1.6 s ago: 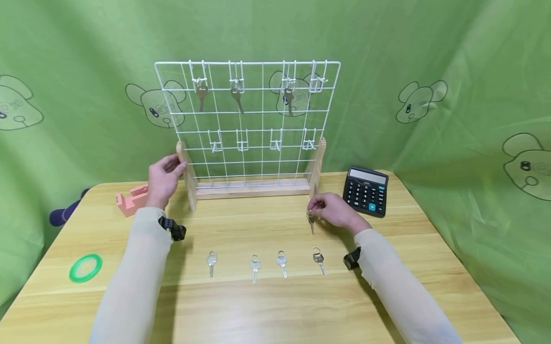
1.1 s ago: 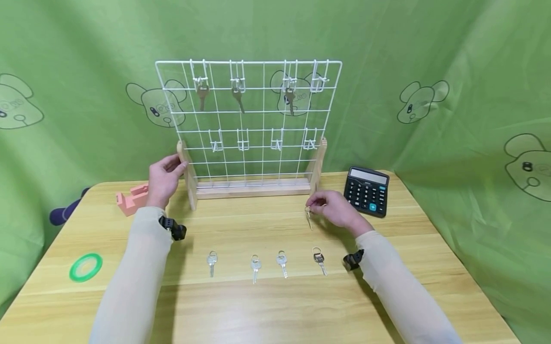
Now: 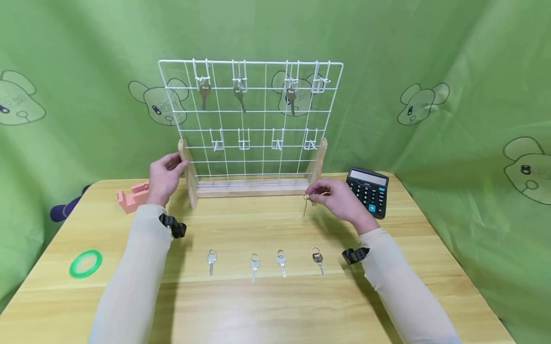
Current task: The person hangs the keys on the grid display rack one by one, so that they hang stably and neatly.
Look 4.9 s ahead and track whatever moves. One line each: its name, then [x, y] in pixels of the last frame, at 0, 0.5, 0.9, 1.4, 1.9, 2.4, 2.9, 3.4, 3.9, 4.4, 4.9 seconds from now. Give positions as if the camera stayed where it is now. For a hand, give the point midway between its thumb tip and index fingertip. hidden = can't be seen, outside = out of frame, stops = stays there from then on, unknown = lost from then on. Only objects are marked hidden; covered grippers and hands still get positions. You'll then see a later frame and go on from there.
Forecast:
silver key with ring: [306, 204] [308, 193] [310, 182] [312, 167] [315, 147] [320, 127] [326, 109] [330, 97] [328, 99] [319, 93] [319, 93]
right hand: [321, 195] [324, 184] [326, 170] [328, 155] [331, 136] [338, 115] [343, 95] [348, 80] [347, 84] [348, 108] [322, 148]

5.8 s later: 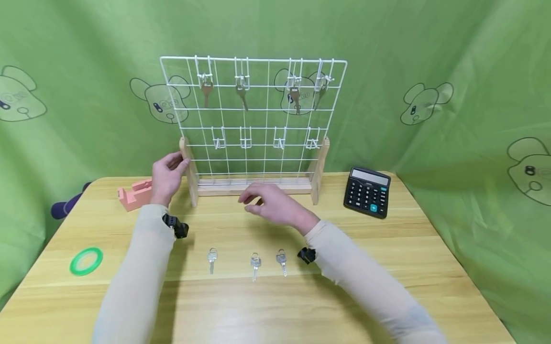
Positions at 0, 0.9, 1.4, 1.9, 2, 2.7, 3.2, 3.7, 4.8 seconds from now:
silver key with ring: [212, 259] [212, 259] [212, 259] [212, 261] [211, 262] [209, 247] [211, 235] [213, 222] [215, 190]
right hand: [256, 205] [229, 241] [228, 245] [229, 245] [228, 246] [222, 237] [222, 226] [225, 212] [228, 180]

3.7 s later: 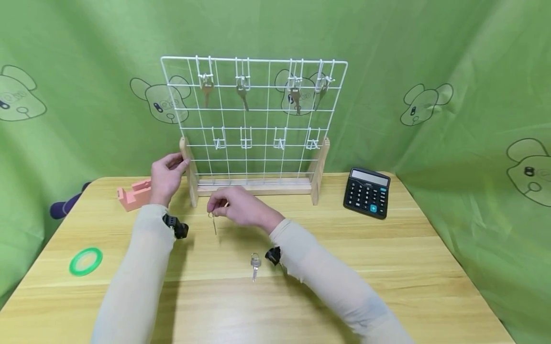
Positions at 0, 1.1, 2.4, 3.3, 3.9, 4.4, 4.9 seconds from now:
silver key with ring: [214, 223] [215, 190] [219, 157] stops
right hand: [225, 213] [228, 181] [232, 148] [234, 155] [246, 174] [253, 195] [264, 219]

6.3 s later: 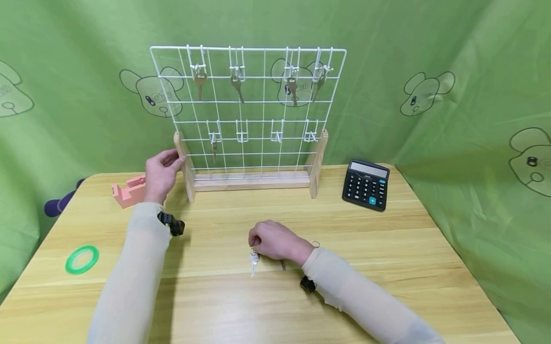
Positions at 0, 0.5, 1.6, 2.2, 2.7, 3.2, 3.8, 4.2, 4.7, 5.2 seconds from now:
silver key with ring: [253, 261] [254, 260] [250, 245] [251, 234] [249, 226] [249, 217] [248, 204] [247, 198] [245, 186] [244, 171]
right hand: [267, 246] [270, 247] [262, 234] [262, 223] [262, 215] [263, 207] [262, 195] [260, 189] [259, 175] [258, 160]

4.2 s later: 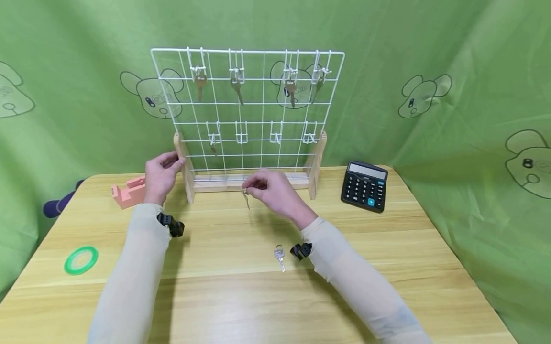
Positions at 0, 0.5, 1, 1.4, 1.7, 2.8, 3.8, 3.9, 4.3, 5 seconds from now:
silver key with ring: [246, 199] [244, 187] [244, 172] [242, 164] [244, 158] [241, 150] stops
right hand: [260, 189] [258, 176] [257, 161] [256, 152] [258, 147] [261, 148] [275, 188] [276, 192] [283, 202] [290, 227]

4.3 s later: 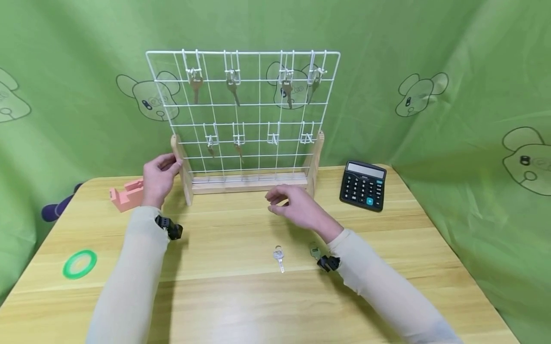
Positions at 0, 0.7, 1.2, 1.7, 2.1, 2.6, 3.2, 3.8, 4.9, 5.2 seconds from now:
silver key with ring: [279, 258] [279, 258] [279, 258] [278, 258] [279, 258] [278, 259] [278, 255] [275, 241] [275, 215] [274, 208]
right hand: [281, 203] [289, 228] [290, 240] [292, 244] [292, 244] [290, 243] [291, 240] [290, 230] [289, 204] [289, 197]

